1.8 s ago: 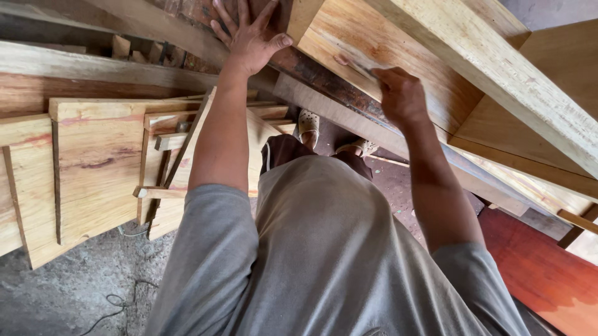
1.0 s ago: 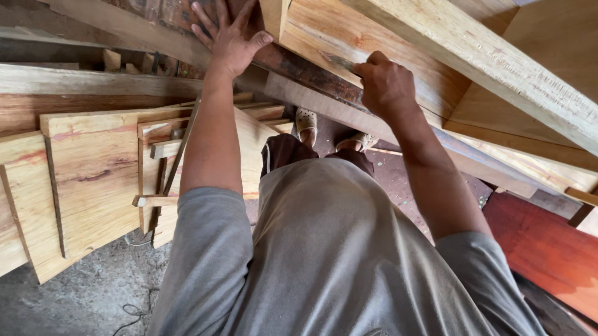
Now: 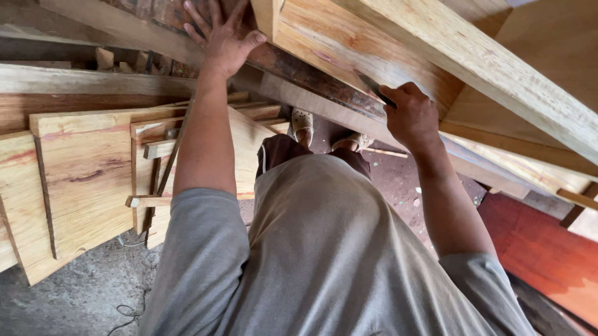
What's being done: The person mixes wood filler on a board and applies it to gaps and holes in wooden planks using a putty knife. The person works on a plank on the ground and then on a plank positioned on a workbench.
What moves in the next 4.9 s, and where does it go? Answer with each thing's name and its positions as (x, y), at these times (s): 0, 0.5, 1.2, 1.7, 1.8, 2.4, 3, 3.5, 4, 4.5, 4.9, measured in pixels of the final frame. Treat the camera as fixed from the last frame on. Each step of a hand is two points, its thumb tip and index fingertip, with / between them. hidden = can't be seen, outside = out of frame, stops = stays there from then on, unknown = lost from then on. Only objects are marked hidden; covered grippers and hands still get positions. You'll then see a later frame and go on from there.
putty knife with black handle: (377, 90) (381, 91) (341, 76) (378, 90) (374, 88) (393, 95) (396, 95) (394, 91) (390, 98) (361, 100) (388, 103)
right hand: (385, 105)/(379, 88) (392, 100)/(386, 88) (355, 91)/(350, 77) (385, 96)/(381, 87) (387, 100)/(383, 90) (405, 106)/(400, 95) (405, 101)/(402, 93) (403, 103)/(400, 92) (408, 109)/(398, 102) (354, 124)/(359, 105) (390, 110)/(386, 97)

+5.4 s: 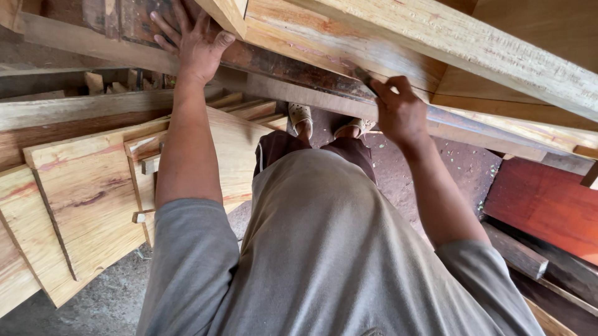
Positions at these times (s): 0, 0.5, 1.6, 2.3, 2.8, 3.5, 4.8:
putty knife with black handle: (368, 82) (377, 84) (362, 80) (367, 80) (300, 64) (323, 69) (359, 92)
right hand: (380, 96)/(374, 84) (384, 102)/(380, 88) (374, 109)/(370, 87) (367, 105)/(366, 78) (314, 90)/(311, 64) (336, 99)/(334, 71) (370, 121)/(372, 92)

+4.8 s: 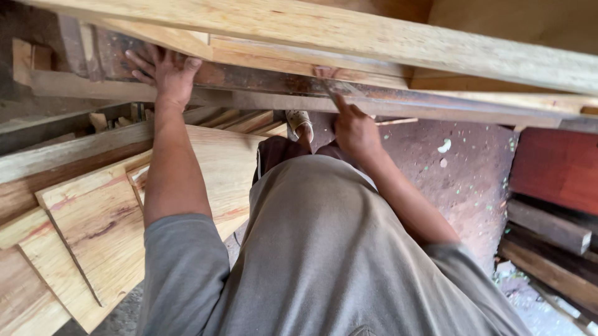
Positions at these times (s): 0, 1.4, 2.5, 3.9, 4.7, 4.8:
putty knife with black handle: (330, 91) (364, 83) (369, 82) (348, 86) (374, 87) (384, 87)
right hand: (347, 117)/(343, 89) (384, 105)/(374, 84) (385, 98)/(374, 83) (351, 113)/(350, 97) (390, 111)/(384, 92) (390, 112)/(388, 95)

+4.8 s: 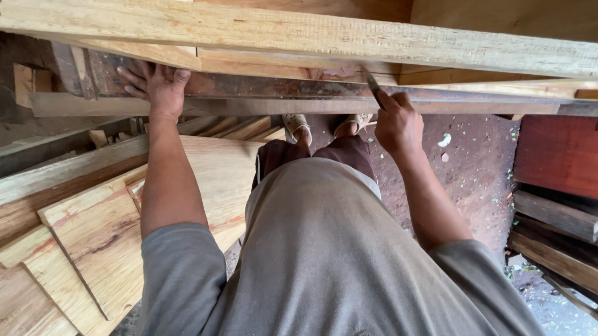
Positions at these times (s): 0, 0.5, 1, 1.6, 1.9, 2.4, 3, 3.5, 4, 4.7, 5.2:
putty knife with black handle: (373, 85) (326, 90) (368, 88) (373, 94) (330, 95) (346, 87) (357, 82) (353, 84) (351, 90) (371, 87) (384, 92)
left hand: (186, 71)/(157, 44) (188, 70)/(161, 44) (186, 72)/(159, 49) (187, 71)/(160, 46) (188, 68)/(160, 45) (186, 71)/(158, 43) (224, 92)/(199, 81) (262, 73)/(256, 53) (265, 77)/(256, 51) (269, 80)/(257, 46) (276, 83)/(262, 46)
right hand: (380, 110)/(377, 92) (323, 114)/(325, 98) (370, 112)/(365, 94) (370, 120)/(374, 98) (338, 121)/(338, 95) (354, 117)/(354, 87) (361, 121)/(362, 85) (359, 120)/(359, 89) (363, 123)/(358, 92) (378, 121)/(380, 88) (388, 119)/(389, 98)

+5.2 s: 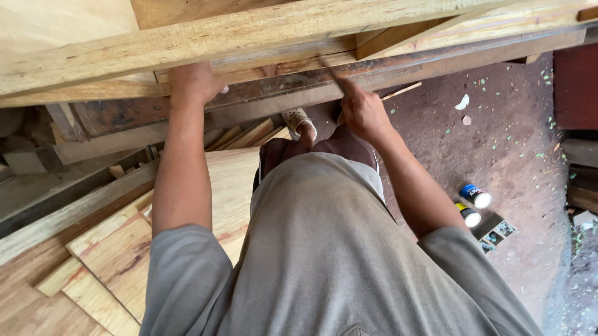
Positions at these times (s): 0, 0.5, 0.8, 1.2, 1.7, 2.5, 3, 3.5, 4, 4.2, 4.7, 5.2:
putty knife with black handle: (334, 75) (340, 73) (350, 86) (351, 81) (354, 81) (347, 71) (333, 76) (348, 71) (328, 82) (337, 73) (322, 83) (340, 74)
right hand: (345, 101)/(341, 79) (345, 104)/(345, 79) (357, 107)/(355, 87) (359, 100)/(358, 85) (359, 106)/(358, 83) (355, 100)/(352, 85) (344, 100)/(342, 83) (350, 98)/(350, 80) (344, 98)/(341, 82) (344, 94)/(341, 77) (342, 105)/(335, 89) (350, 98)/(346, 77)

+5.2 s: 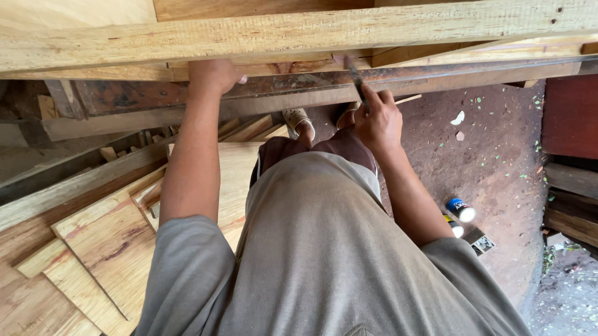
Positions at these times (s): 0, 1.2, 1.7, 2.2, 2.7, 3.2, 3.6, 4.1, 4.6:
putty knife with black handle: (357, 80) (341, 82) (372, 88) (361, 78) (364, 100) (363, 98) (358, 96) (377, 82) (368, 80)
left hand: (246, 82)/(227, 54) (249, 78)/(228, 55) (252, 82)/(227, 48) (249, 83)/(226, 50) (249, 81)/(226, 56) (250, 79)/(223, 46) (250, 85)/(227, 69) (249, 84)/(224, 54) (249, 81)/(227, 58)
right hand: (363, 105)/(362, 84) (350, 107)/(350, 88) (366, 112)/(368, 85) (363, 108)/(368, 86) (367, 123)/(369, 107) (369, 112)/(369, 107) (364, 121)/(367, 98) (381, 107)/(382, 86) (369, 110)/(372, 89)

